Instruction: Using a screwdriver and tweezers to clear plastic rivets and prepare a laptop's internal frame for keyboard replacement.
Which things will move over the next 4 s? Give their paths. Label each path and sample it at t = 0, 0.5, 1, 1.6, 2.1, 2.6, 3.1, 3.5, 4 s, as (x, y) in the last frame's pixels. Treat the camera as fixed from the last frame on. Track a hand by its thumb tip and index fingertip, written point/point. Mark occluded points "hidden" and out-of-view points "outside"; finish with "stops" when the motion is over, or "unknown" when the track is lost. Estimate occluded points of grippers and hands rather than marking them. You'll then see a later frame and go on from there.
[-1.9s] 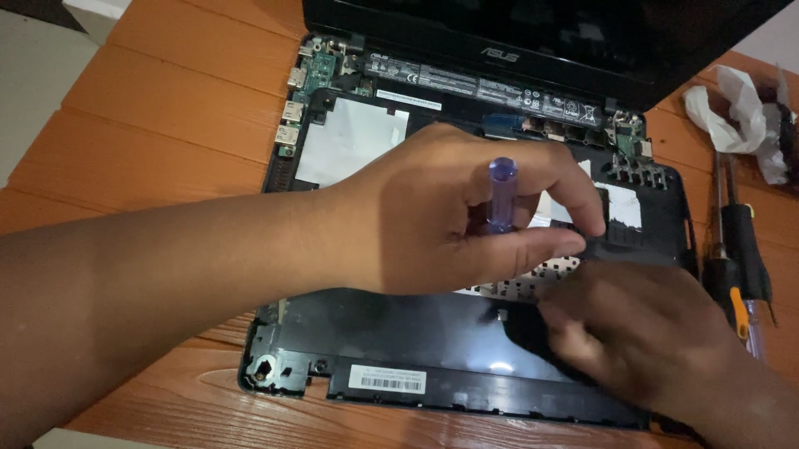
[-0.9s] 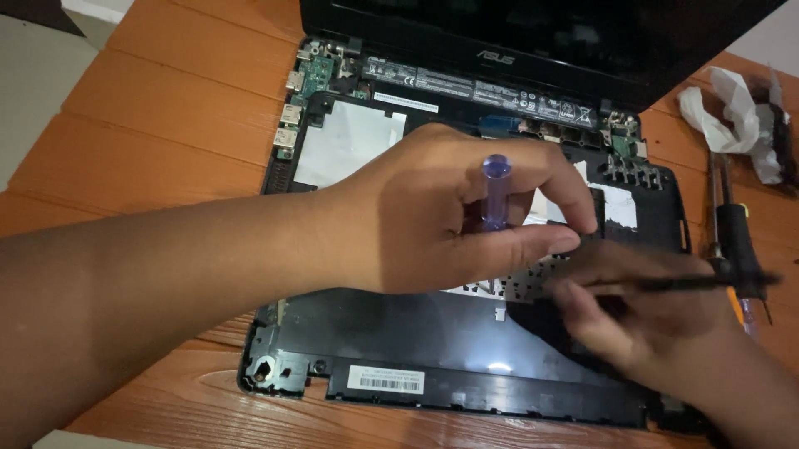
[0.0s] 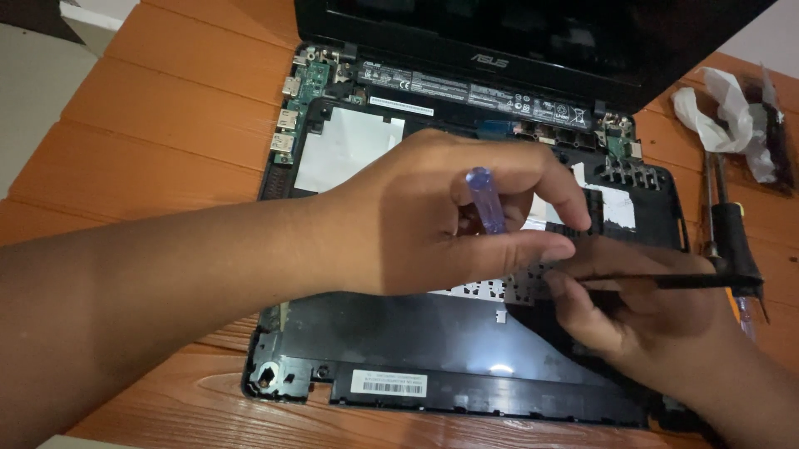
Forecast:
purple-handled screwdriver: (491, 213) (490, 218) (492, 226) (491, 228) (487, 214) (484, 198) (483, 204) (486, 210) (485, 210)
black tweezers: (655, 281) (657, 279) (679, 247) (664, 255) (663, 251) (652, 254) (659, 273) (669, 250) (662, 253)
left hand: (562, 251)/(579, 227) (555, 253)/(580, 231) (561, 264)/(583, 240) (561, 262)/(585, 241) (562, 241)/(581, 226) (555, 228)/(567, 219) (555, 236)/(568, 221) stops
right hand: (558, 287)/(554, 271) (557, 286)/(552, 271) (570, 262)/(565, 265) (564, 258)/(567, 258) (564, 254)/(566, 257) (563, 259)/(562, 266) (562, 272)/(556, 271) (565, 255)/(560, 259) (559, 261)/(558, 263)

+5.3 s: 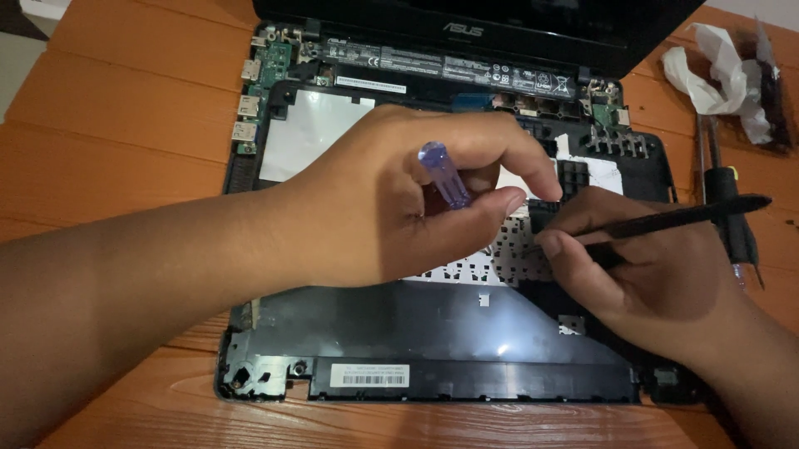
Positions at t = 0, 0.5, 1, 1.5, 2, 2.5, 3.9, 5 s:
purple-handled screwdriver: (451, 186) (449, 183) (448, 182) (434, 146) (425, 135) (415, 123) (431, 140) (419, 113)
black tweezers: (657, 222) (652, 230) (644, 233) (651, 223) (646, 223) (648, 222) (635, 232) (636, 235)
left hand: (518, 197)/(550, 202) (511, 192)/(548, 203) (510, 192)/(546, 204) (487, 150)/(538, 160) (476, 129)/(534, 160) (467, 111)/(531, 161) (471, 139)/(534, 154) (448, 110)/(501, 149)
right hand: (551, 236)/(547, 249) (554, 240)/(550, 246) (552, 241)/(549, 247) (551, 234)/(548, 249) (548, 235)/(541, 240) (563, 216)/(548, 211) (541, 235)/(530, 213) (542, 234)/(534, 208)

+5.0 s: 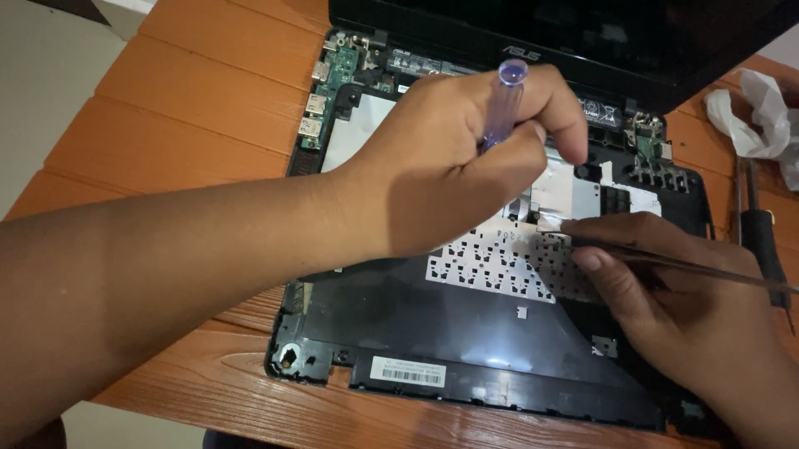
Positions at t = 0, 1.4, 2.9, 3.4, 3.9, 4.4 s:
black tweezers: (680, 264) (681, 267) (688, 262) (724, 241) (786, 214) (782, 210)
left hand: (531, 125)/(573, 166) (533, 123)/(577, 167) (547, 141)/(585, 162) (582, 132)/(593, 156) (590, 116)/(591, 143) (589, 112)/(592, 139)
right hand: (584, 254)/(577, 228) (580, 259)/(572, 227) (587, 257)/(577, 225) (645, 226)/(622, 230) (693, 193)/(665, 221) (693, 188)/(679, 202)

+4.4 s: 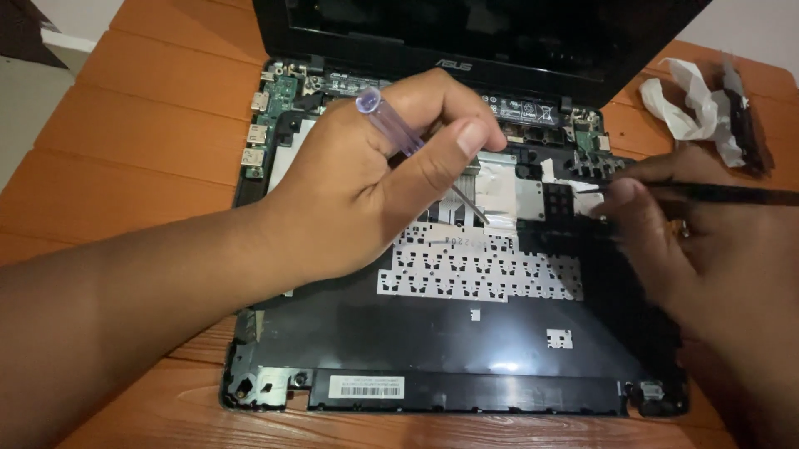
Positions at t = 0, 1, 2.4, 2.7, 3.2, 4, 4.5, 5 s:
purple-handled screwdriver: (407, 141) (403, 139) (434, 177) (437, 181) (444, 189) (449, 194) (440, 180) (444, 183)
black tweezers: (699, 192) (719, 136) (620, 222) (624, 223) (616, 229) (606, 276) (605, 290) (611, 275)
left hand: (473, 128)/(500, 147) (471, 123)/(498, 149) (488, 173)/(519, 185) (487, 180)/(520, 187) (490, 192)/(523, 195) (497, 209)/(527, 200) (476, 180)/(524, 192) (479, 183)/(523, 198)
right hand: (618, 179)/(613, 193) (671, 122)/(647, 154) (542, 244)/(540, 247) (545, 247)/(543, 247) (539, 251)/(539, 245) (522, 279)/(513, 261) (516, 286)/(520, 274) (521, 281)/(516, 261)

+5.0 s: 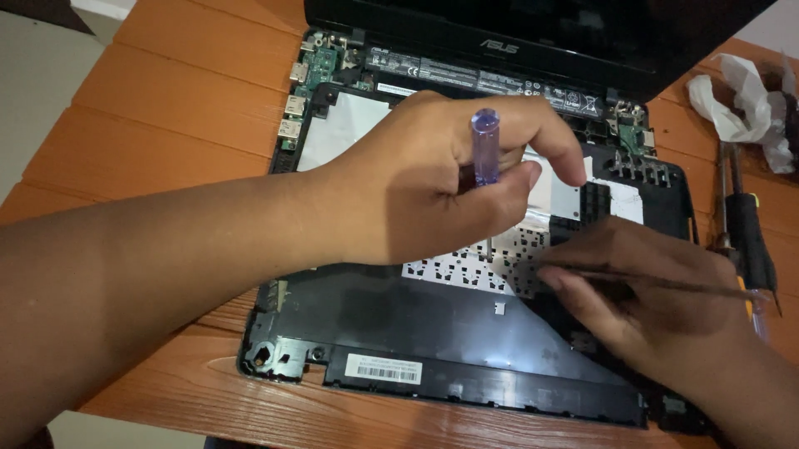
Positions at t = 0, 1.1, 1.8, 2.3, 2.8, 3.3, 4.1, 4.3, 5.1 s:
purple-handled screwdriver: (487, 167) (492, 176) (493, 179) (494, 183) (491, 171) (492, 177) (493, 178) stops
black tweezers: (649, 281) (648, 273) (649, 272) (654, 264) (653, 273) (673, 253) (656, 258) (656, 259) (655, 282)
left hand: (526, 169)/(569, 190) (552, 184)/(578, 189) (550, 194)/(576, 192) (543, 196)/(578, 199) (540, 178)/(572, 185) (540, 182)/(573, 190) (545, 190)/(577, 194) (550, 194)/(577, 196) (549, 196)/(582, 200)
right hand: (550, 278)/(546, 258) (547, 274)/(544, 251) (546, 274)/(545, 254) (559, 268)/(554, 245) (557, 271)/(550, 248) (592, 256)/(576, 254) (570, 263)/(560, 265) (567, 264)/(562, 264) (555, 279)/(549, 258)

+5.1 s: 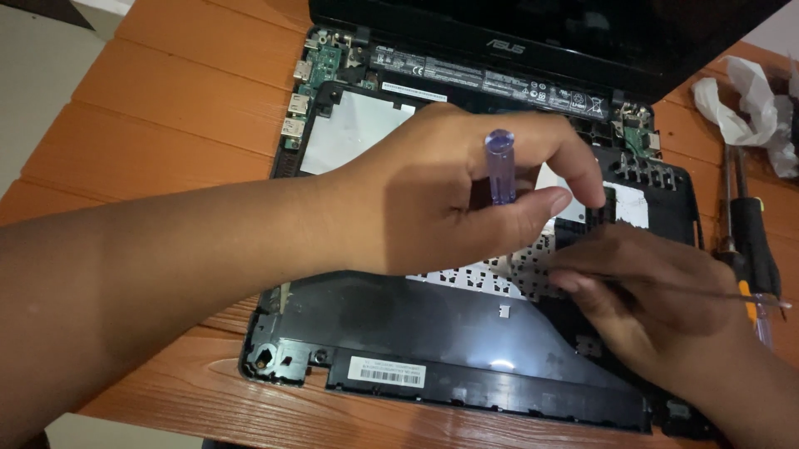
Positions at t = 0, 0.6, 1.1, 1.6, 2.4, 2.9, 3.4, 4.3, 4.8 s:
purple-handled screwdriver: (502, 185) (504, 193) (506, 201) (504, 200) (490, 163) (494, 169) (496, 169) (499, 181) (503, 194)
black tweezers: (662, 286) (661, 289) (658, 290) (660, 297) (650, 296) (659, 295) (659, 296) (655, 297) (657, 308)
left hand: (558, 199)/(591, 203) (560, 211)/(593, 214) (559, 223)/(592, 219) (558, 218)/(590, 220) (520, 185)/(577, 198) (532, 176)/(577, 201) (545, 180)/(585, 197) (555, 188)/(590, 202) (556, 204)/(589, 211)
right hand: (560, 282)/(554, 261) (556, 287)/(555, 273) (555, 290)/(558, 274) (557, 294)/(550, 276) (558, 295)/(549, 275) (554, 293)/(552, 274) (555, 293)/(552, 277) (557, 295)/(551, 277) (554, 302)/(549, 276)

